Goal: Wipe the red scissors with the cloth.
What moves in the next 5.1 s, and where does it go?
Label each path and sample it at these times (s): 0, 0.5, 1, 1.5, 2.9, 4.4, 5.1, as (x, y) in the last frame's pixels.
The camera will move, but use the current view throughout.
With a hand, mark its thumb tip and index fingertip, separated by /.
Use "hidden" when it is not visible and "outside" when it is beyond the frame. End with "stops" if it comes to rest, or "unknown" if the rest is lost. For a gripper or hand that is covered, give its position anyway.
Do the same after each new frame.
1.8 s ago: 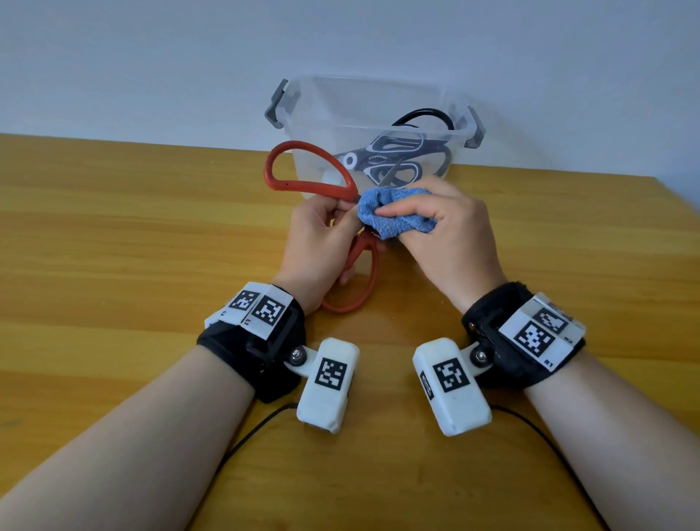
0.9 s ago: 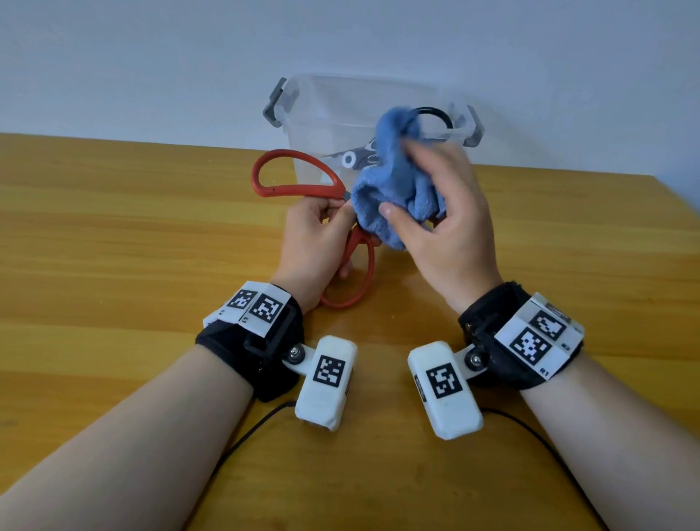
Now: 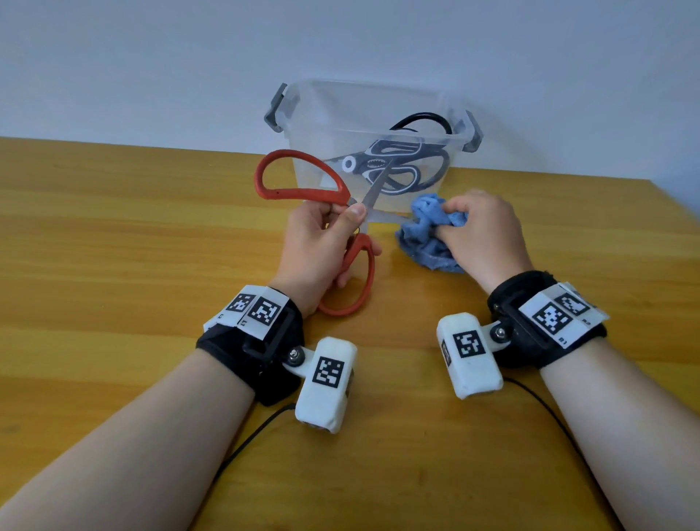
red-handled scissors: (359, 214) (359, 214) (360, 221) (346, 203) (346, 193) (372, 210) (359, 200)
blue cloth: (427, 233) (413, 181) (384, 217) (429, 222) (426, 222) (400, 205) (413, 207)
left hand: (358, 205)/(354, 220) (354, 204)/(356, 224) (359, 214)/(360, 229) (340, 196)/(335, 218) (339, 187)/(341, 205) (366, 205)/(370, 173) (354, 195)/(356, 164)
right hand: (436, 221)/(438, 221) (429, 189)/(411, 163) (375, 219)/(379, 211) (432, 204)/(431, 204) (421, 193)/(407, 206) (421, 191)/(393, 177) (443, 191)/(421, 182)

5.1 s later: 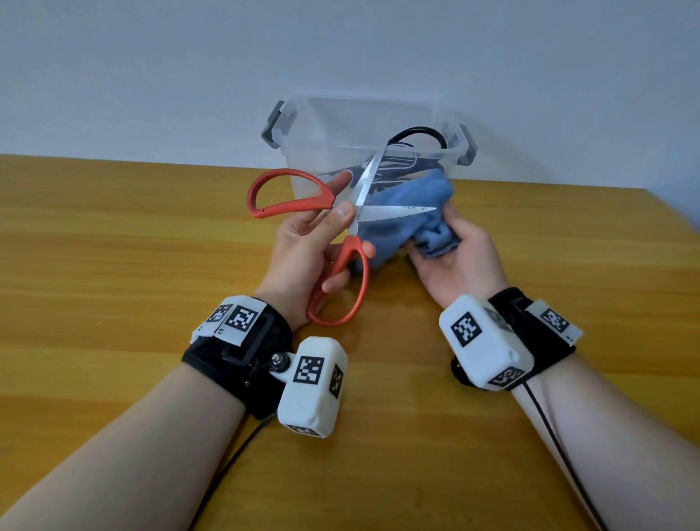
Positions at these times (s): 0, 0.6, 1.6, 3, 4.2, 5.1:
red-handled scissors: (354, 215) (352, 213) (351, 211) (366, 216) (368, 222) (327, 200)
left hand: (350, 209)/(351, 178) (342, 206)/(349, 185) (342, 203)/(354, 189) (360, 214)/(364, 199) (369, 216)/(370, 187) (317, 191)/(321, 170)
right hand: (439, 204)/(416, 194) (444, 203)/(440, 210) (424, 200)/(422, 199) (404, 212)/(396, 210) (385, 233)/(382, 220) (424, 211)/(416, 207)

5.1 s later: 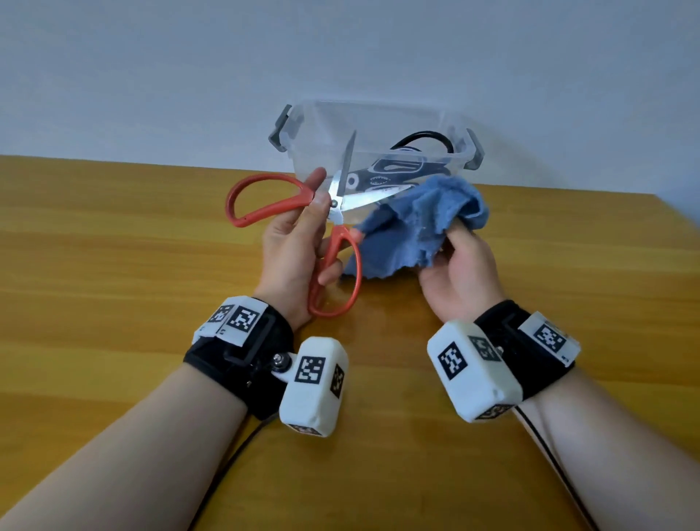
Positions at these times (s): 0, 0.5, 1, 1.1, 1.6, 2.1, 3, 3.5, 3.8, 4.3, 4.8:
red-handled scissors: (334, 204) (369, 222) (326, 204) (335, 207) (350, 224) (347, 216) (385, 243) (373, 237) (383, 241) (391, 247) (386, 243)
blue cloth: (418, 223) (402, 221) (456, 219) (450, 220) (396, 223) (450, 202) (425, 210) (453, 205) (417, 223) (437, 213) (449, 216)
left hand: (324, 195)/(328, 174) (370, 212)/(380, 196) (321, 195)/(327, 183) (326, 199)/(338, 191) (347, 225)/(358, 207) (345, 211)/(357, 198) (383, 242)/(400, 222) (370, 234)/(380, 210) (383, 241)/(400, 222) (389, 242)/(405, 220) (380, 244)/(393, 215)
right hand: (430, 216)/(422, 212) (382, 242)/(386, 234) (470, 207)/(465, 202) (471, 204)/(458, 198) (390, 257)/(380, 245) (456, 204)/(448, 206) (421, 220)/(408, 220) (448, 213)/(442, 206) (382, 251)/(379, 245) (408, 220)/(400, 225) (450, 199)/(438, 200)

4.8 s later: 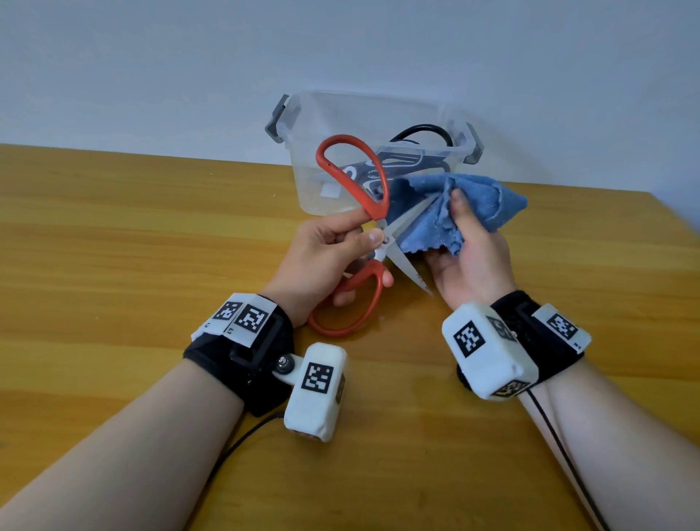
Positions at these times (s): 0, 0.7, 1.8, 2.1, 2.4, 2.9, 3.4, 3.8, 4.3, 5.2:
red-handled scissors: (385, 238) (391, 241) (368, 219) (360, 213) (320, 193) (312, 190) (364, 230) (364, 239) (364, 233) (377, 233)
blue cloth: (448, 210) (445, 206) (419, 210) (431, 207) (415, 217) (422, 205) (416, 219) (393, 241) (418, 239) (405, 258)
left hand: (379, 238)/(392, 209) (385, 238)/(400, 211) (363, 216)/(365, 205) (351, 211)/(349, 207) (314, 189)/(316, 188) (308, 186)/(309, 179) (361, 236)/(370, 213) (368, 244)/(379, 235) (361, 237)/(370, 219) (371, 235)/(384, 201)
right hand: (450, 193)/(437, 194) (420, 202)/(409, 206) (389, 225)/(387, 218) (416, 208)/(414, 208) (397, 226)/(393, 225) (430, 210)/(437, 194) (442, 224)/(422, 199) (380, 238)/(378, 223) (425, 208)/(431, 196) (399, 231)/(373, 232)

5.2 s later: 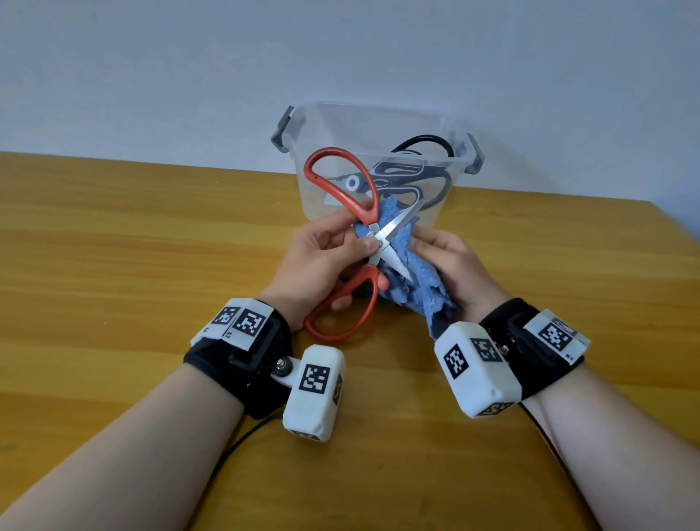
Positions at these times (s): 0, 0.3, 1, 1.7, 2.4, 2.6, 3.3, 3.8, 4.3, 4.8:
red-handled scissors: (380, 241) (377, 242) (372, 238) (358, 230) (340, 215) (347, 216) (368, 238) (383, 247) (365, 235) (363, 230)
blue cloth: (407, 266) (438, 237) (405, 260) (392, 244) (410, 257) (444, 234) (384, 249) (407, 243) (392, 247) (394, 255)
left hand: (373, 243)/(387, 210) (373, 247)/(387, 212) (371, 239)/(382, 201) (361, 228)/(368, 198) (336, 212)/(346, 204) (345, 215)/(354, 206) (366, 228)/(391, 226) (377, 239)/(397, 221) (360, 227)/(376, 207) (358, 230)/(365, 214)
right hand: (401, 239)/(376, 240) (456, 204)/(415, 210) (402, 236)/(378, 239) (385, 248)/(387, 220) (400, 242)/(401, 248) (443, 217)/(469, 202) (380, 239)/(369, 252) (405, 227)/(389, 230) (392, 232)/(380, 246) (384, 240)/(378, 244)

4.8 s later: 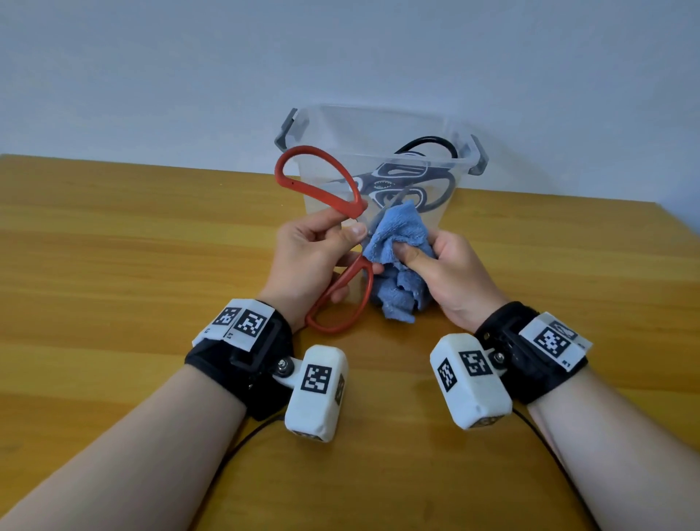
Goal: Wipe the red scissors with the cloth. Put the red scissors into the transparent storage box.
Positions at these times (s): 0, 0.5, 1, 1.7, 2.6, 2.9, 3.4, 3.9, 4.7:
red-handled scissors: (366, 232) (318, 208) (375, 204) (415, 91) (374, 105) (288, 54) outside hidden outside
blue cloth: (398, 257) (420, 252) (468, 205) (497, 236) (539, 174) (583, 275) (693, 376) stops
left hand: (362, 232)/(369, 216) (314, 203)/(316, 191) (371, 193)/(393, 175) (391, 69)/(448, 15) (370, 67)/(402, 37) (270, 14)/(291, 9) outside outside outside
right hand: (388, 242)/(381, 246) (427, 222)/(417, 233) (445, 182)/(470, 178) (521, 43)/(401, 76) (487, 136)/(448, 20) (550, 184)/(542, 136) (479, 18)/(447, 109) unknown

